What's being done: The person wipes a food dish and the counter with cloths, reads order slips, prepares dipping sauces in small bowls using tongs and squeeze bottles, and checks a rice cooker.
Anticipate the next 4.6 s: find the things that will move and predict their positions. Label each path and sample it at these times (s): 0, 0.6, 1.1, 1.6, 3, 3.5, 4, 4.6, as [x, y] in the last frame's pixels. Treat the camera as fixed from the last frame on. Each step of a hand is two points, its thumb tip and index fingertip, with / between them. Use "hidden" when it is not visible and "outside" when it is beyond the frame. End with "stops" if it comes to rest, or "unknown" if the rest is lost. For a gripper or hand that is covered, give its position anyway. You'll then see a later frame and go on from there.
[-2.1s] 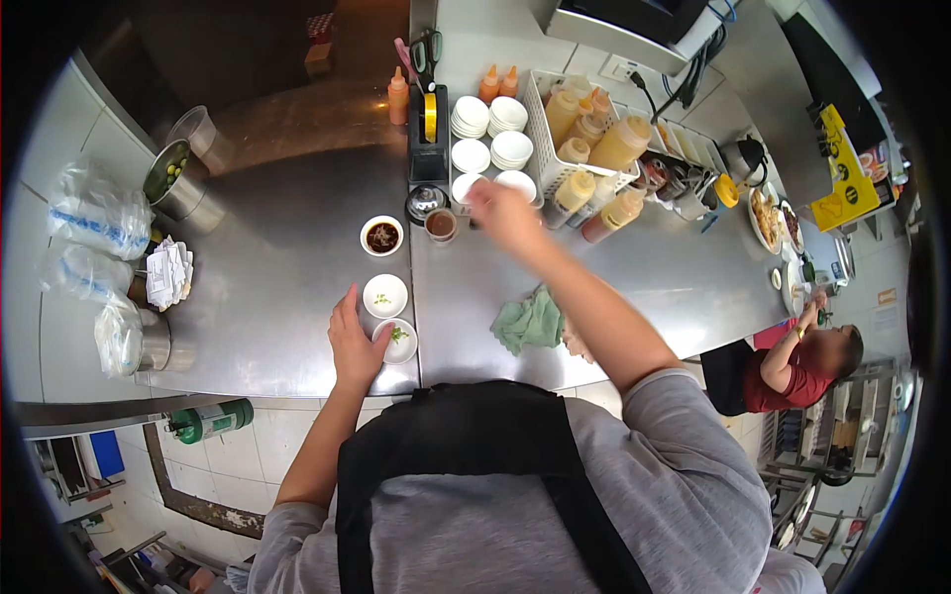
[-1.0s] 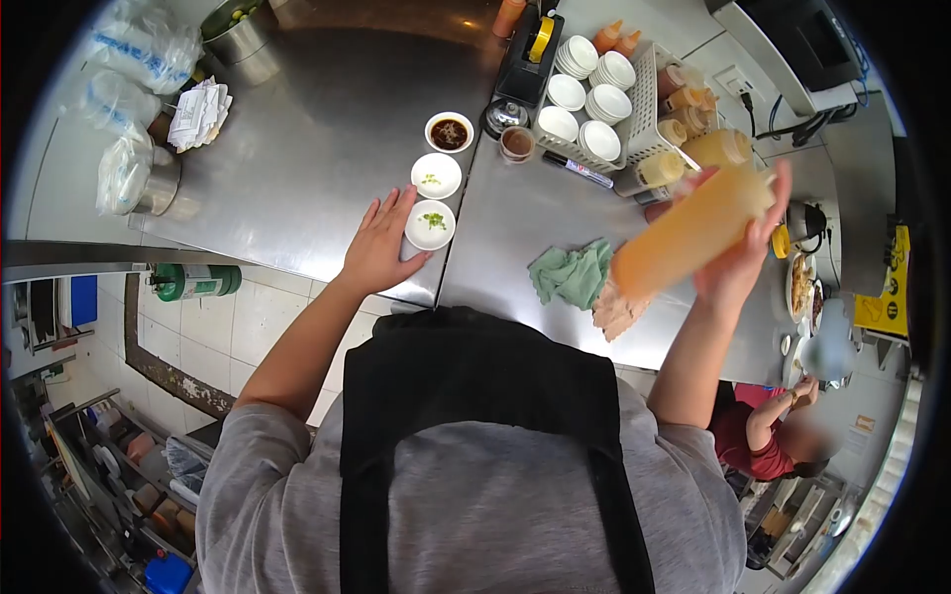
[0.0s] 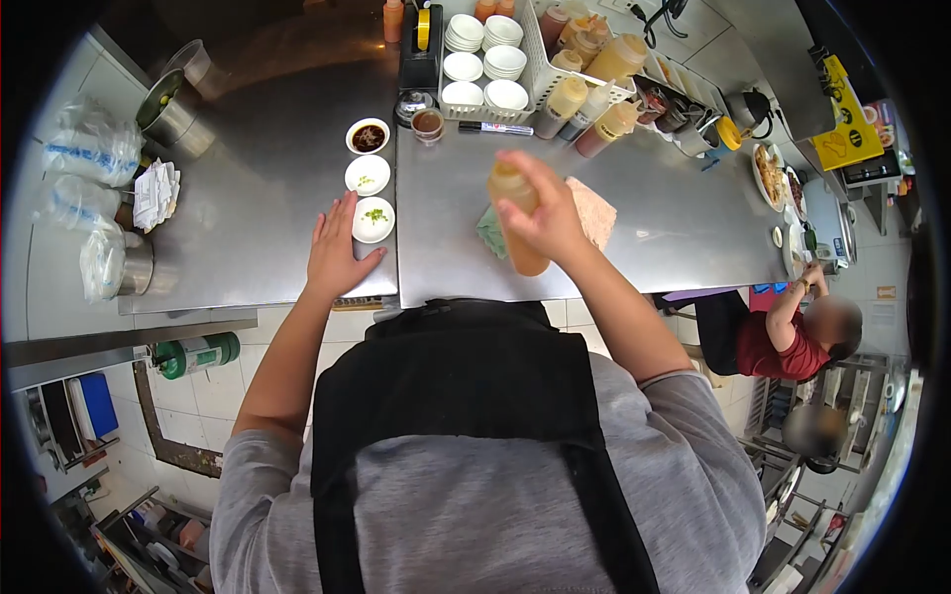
large squeeze bottle of orange sauce: [519, 217] [538, 208] [541, 194] [545, 164] [427, 202] [442, 194] [421, 245] [448, 176]
right hand: [536, 163]/[538, 140] [568, 163]/[550, 154] [583, 150]/[559, 143] [583, 124]/[556, 116] [386, 200]/[383, 146] [417, 231]/[388, 200] [389, 249]/[390, 196] [403, 204]/[395, 161]

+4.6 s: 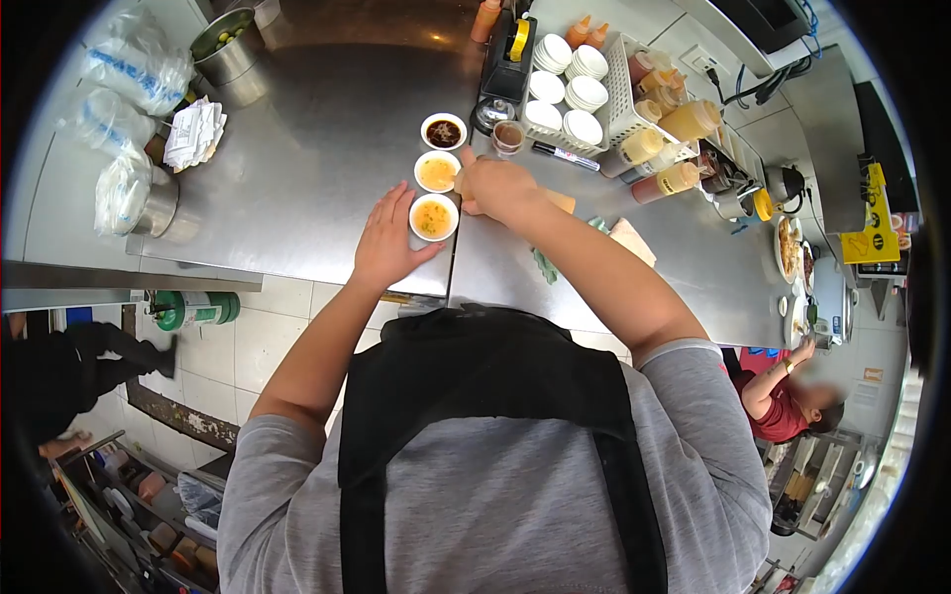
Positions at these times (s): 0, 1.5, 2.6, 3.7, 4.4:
large squeeze bottle of orange sauce: [532, 198] [638, 33] [664, 81] stops
green cloth: [547, 264] [547, 264] [547, 264] [634, 257] [574, 263]
peach cloth: [633, 242] [633, 242] [634, 267] hidden hidden
left hand: [437, 243]/[409, 190] [443, 248]/[413, 188] [531, 281]/[544, 251] [573, 168]/[589, 79] [395, 239]/[386, 180]
right hand: [472, 210]/[472, 165] [620, 46]/[660, 12] [580, 275]/[593, 266] [625, 285]/[645, 267] [555, 294]/[577, 284]

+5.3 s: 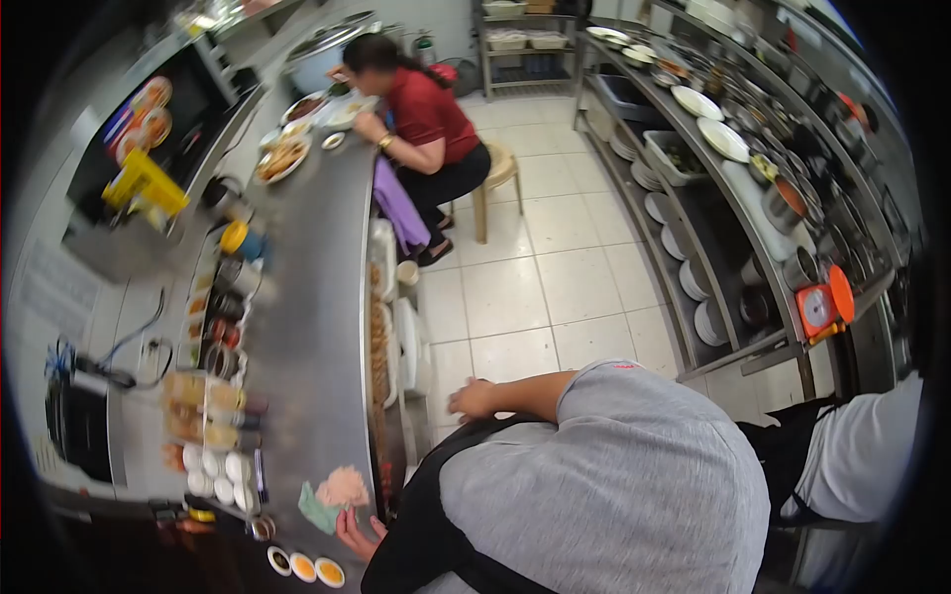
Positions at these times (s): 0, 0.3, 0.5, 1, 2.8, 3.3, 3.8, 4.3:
left hand: [368, 517]/[347, 508] [419, 400]/[415, 388] [463, 323]/[460, 301] [506, 281]/[505, 275] [508, 64]/[502, 65] [510, 100]/[501, 108] [465, 67]/[458, 70] [442, 57]/[435, 60]
right hand: [464, 424]/[456, 413] [594, 316]/[594, 315] [635, 304]/[635, 303] [625, 366]/[620, 366] outside outside outside [508, 55]/[508, 57]

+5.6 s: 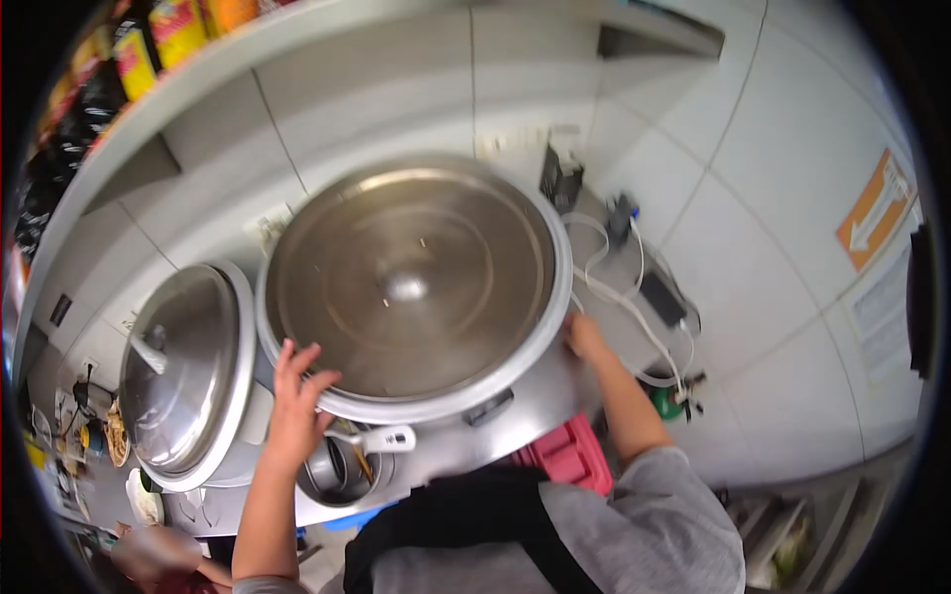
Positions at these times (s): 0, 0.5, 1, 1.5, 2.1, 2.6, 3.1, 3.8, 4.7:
left hand: [326, 412]/[332, 377] [363, 434]/[336, 394] [377, 577]/[344, 565] outside outside outside outside unknown
right hand: [566, 333]/[566, 326] [577, 371]/[573, 356] [591, 410]/[581, 404] [574, 344]/[576, 341] [464, 517]/[470, 513] [363, 586]/[364, 578] outside outside outside

